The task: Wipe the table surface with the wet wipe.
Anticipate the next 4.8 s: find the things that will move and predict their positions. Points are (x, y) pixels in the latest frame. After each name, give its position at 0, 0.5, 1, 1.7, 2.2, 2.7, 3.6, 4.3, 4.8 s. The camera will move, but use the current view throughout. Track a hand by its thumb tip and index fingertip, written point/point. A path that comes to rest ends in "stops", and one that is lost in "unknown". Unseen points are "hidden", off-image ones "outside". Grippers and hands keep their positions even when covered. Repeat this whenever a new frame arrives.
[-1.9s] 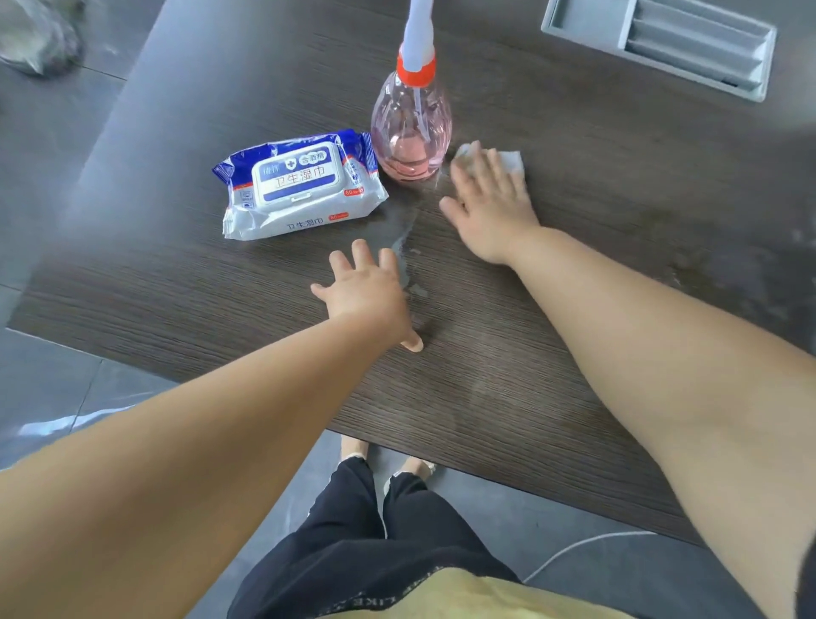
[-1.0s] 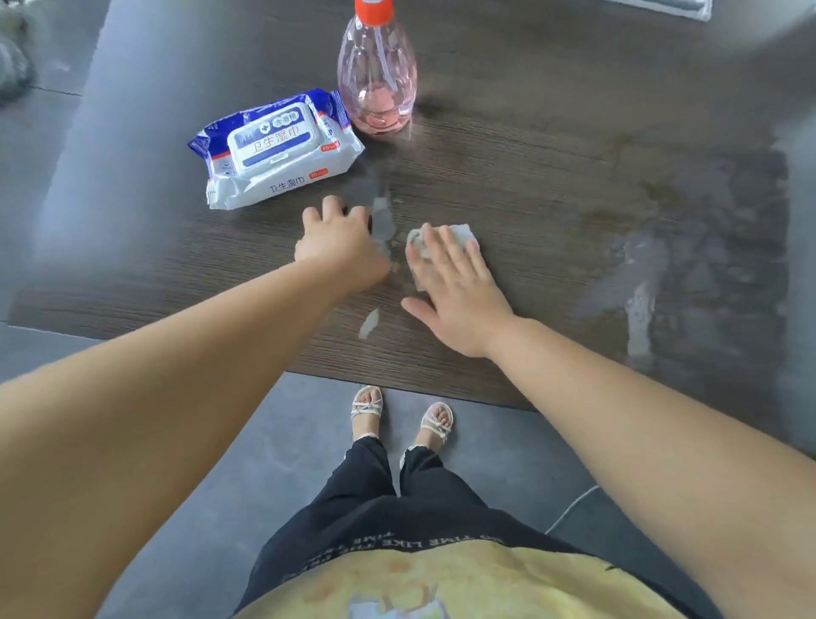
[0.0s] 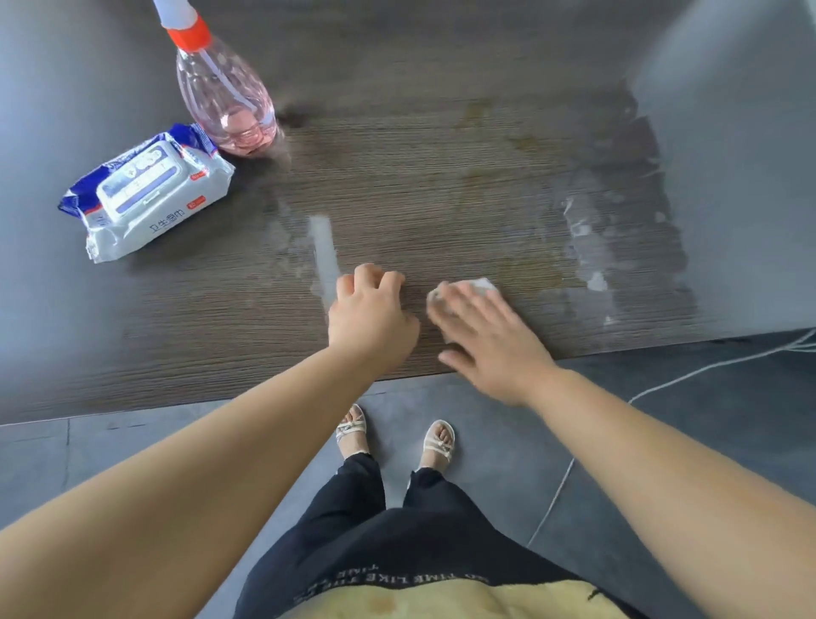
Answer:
folded wet wipe: (464, 295) (556, 294) (603, 287) (493, 254) (464, 214) (445, 198) (485, 149) (483, 133) (478, 104)
left hand: (407, 307)/(399, 271) (436, 321)/(422, 267) (440, 312)/(420, 267) (417, 296)/(416, 264) (401, 275)/(360, 198) (397, 281)/(360, 202) (438, 221)/(388, 158) (444, 242)/(402, 151) (442, 242)/(399, 152)
right hand: (440, 347)/(439, 306) (520, 339)/(515, 291) (563, 312)/(575, 268) (453, 304)/(460, 249) (427, 256)/(431, 208) (416, 244)/(414, 202) (446, 182)/(455, 144) (465, 167)/(452, 135) (459, 141)/(446, 107)

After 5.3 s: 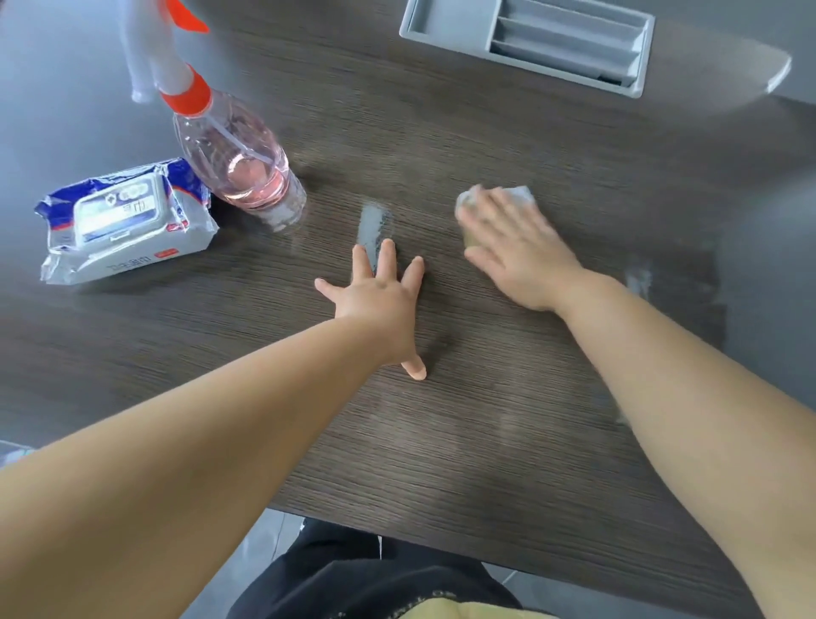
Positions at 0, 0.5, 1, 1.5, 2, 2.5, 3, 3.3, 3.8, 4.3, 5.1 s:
folded wet wipe: (497, 203) (492, 199) (450, 207) (436, 144) (419, 101) (462, 148) (532, 220) (532, 298) (665, 278) (671, 182) (647, 231)
left hand: (425, 375)/(415, 252) (368, 311)/(309, 216) (374, 321)/(319, 223) (376, 320)/(319, 226) (375, 320)/(318, 222) (375, 321)/(319, 224) (374, 317)/(315, 216) (383, 314)/(371, 242) (512, 324)/(503, 234) (511, 327)/(503, 227) (515, 328)/(505, 226)
right hand: (466, 241)/(461, 197) (456, 242)/(456, 194) (425, 254)/(417, 206) (416, 194)/(402, 149) (385, 139)/(383, 102) (428, 184)/(428, 144) (487, 245)/(507, 202) (491, 330)/(500, 279) (612, 282)/(639, 250) (620, 184)/(641, 157) (595, 243)/(618, 204)

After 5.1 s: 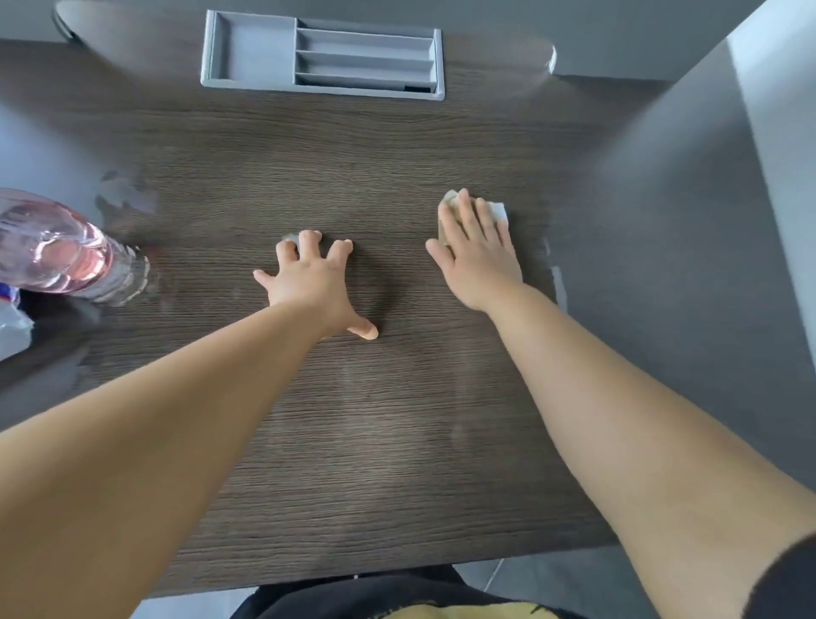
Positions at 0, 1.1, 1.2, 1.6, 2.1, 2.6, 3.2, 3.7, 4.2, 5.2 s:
folded wet wipe: (474, 216) (523, 334) (518, 364) (483, 350) (504, 408) (515, 467) (519, 510) (480, 459) (420, 411) (310, 343)
left hand: (380, 335)/(349, 242) (420, 436)/(406, 339) (420, 436)/(406, 340) (419, 436)/(405, 339) (411, 432)/(417, 367) (406, 484)/(421, 422) (295, 546)/(284, 484) (244, 569)/(247, 490) (208, 547)/(211, 480) (166, 578)/(114, 468)
right hand: (433, 238)/(446, 197) (478, 349)/(500, 307) (465, 380)/(493, 335) (459, 375)/(485, 326) (456, 446)/(496, 390) (478, 515)/(509, 443) (469, 539)/(510, 484) (435, 492)/(468, 433) (378, 451)/(415, 388) (280, 393)/(304, 328)

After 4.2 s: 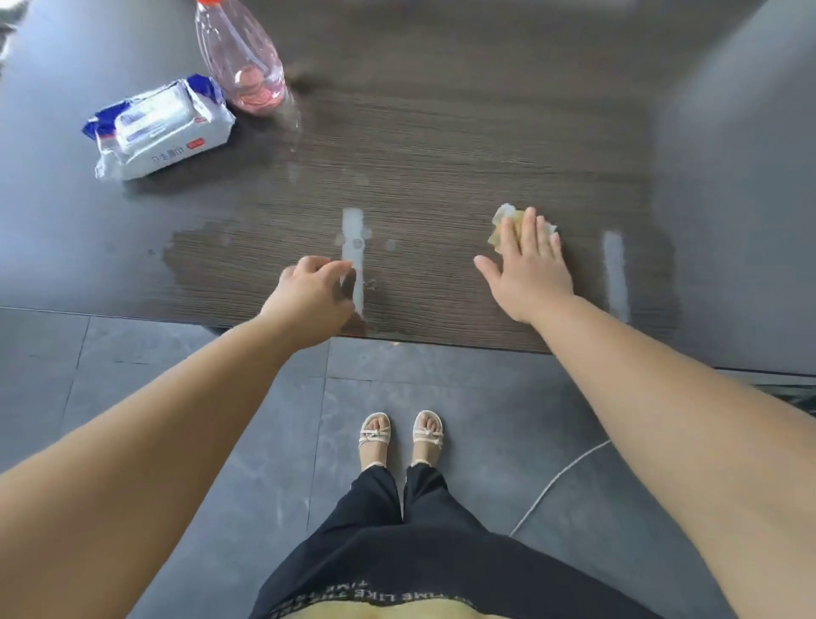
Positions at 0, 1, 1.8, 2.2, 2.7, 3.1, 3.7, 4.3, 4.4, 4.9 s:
folded wet wipe: (518, 227) (431, 165) (308, 217) (296, 173) (273, 204) (301, 167) (258, 203) (284, 277) (306, 306) (374, 298)
left hand: (347, 294)/(348, 255) (308, 324)/(273, 243) (307, 324)/(273, 240) (306, 321)/(272, 241) (225, 274)/(187, 226) (215, 299)/(172, 248) (213, 302)/(171, 246) (217, 296)/(187, 248) (241, 302)/(223, 254) (317, 313)/(323, 272)
right hand: (479, 255)/(512, 217) (404, 203)/(424, 160) (311, 252)/(300, 206) (280, 217)/(286, 165) (264, 253)/(265, 200) (272, 210)/(290, 157) (239, 253)/(252, 196) (268, 334)/(274, 275) (296, 360)/(310, 312) (358, 350)/(372, 295)

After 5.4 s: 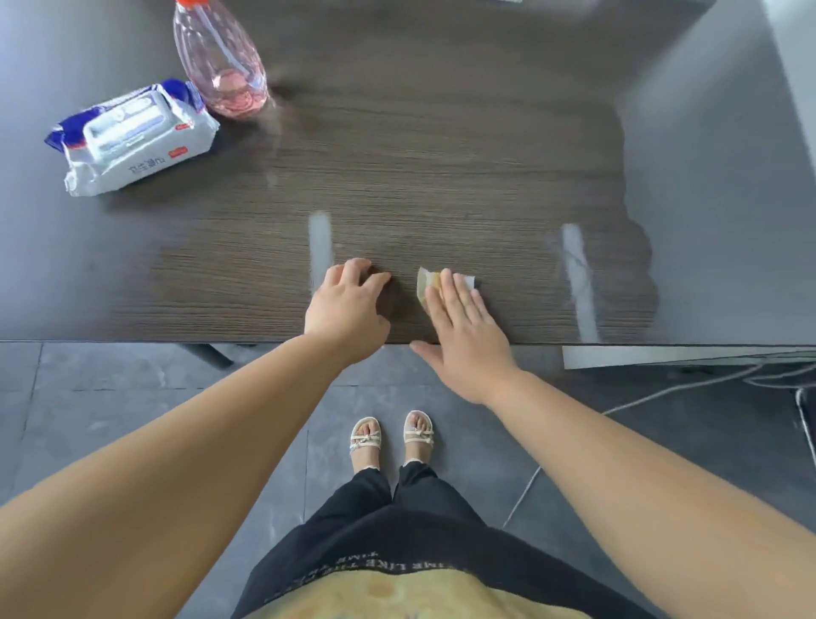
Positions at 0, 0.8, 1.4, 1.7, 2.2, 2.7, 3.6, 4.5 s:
folded wet wipe: (441, 287) (588, 299) (490, 226) (573, 178) (505, 139) (442, 116) (337, 118) (302, 91)
left hand: (382, 311)/(384, 264) (430, 321)/(431, 274) (412, 245)/(405, 206) (388, 243)/(379, 203) (367, 221)/(365, 190) (314, 193)/(304, 165) (295, 192)/(298, 161) (308, 194)/(302, 161)
right hand: (416, 339)/(437, 284) (535, 311)/(582, 290) (449, 261)/(482, 218) (531, 198)/(567, 173) (482, 176)/(498, 136) (419, 149)/(435, 114) (333, 151)/(330, 114) (306, 128)/(298, 83)

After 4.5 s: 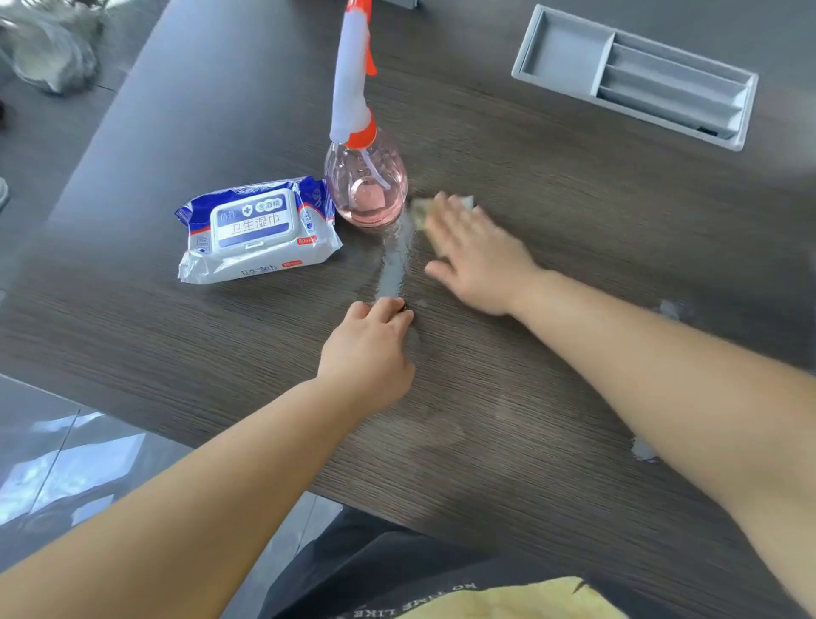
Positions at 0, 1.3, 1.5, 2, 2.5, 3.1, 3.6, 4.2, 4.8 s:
folded wet wipe: (439, 214) (564, 236) (637, 241) (527, 272) (620, 343) (563, 422) (560, 425) (478, 522) (501, 458)
left hand: (408, 346)/(413, 297) (478, 327)/(486, 286) (435, 335)/(441, 298) (400, 383)/(403, 348) (477, 412)/(479, 371) (489, 420)/(489, 375) (509, 460)/(519, 417) (402, 522)/(418, 479) (387, 504)/(397, 457)
right hand: (429, 257)/(437, 200) (544, 268)/(561, 216) (586, 260)/(630, 231) (485, 306)/(513, 258) (569, 375)/(608, 327) (531, 478)/(545, 405) (560, 487)/(562, 450) (470, 553)/(468, 559) (522, 456)/(531, 428)

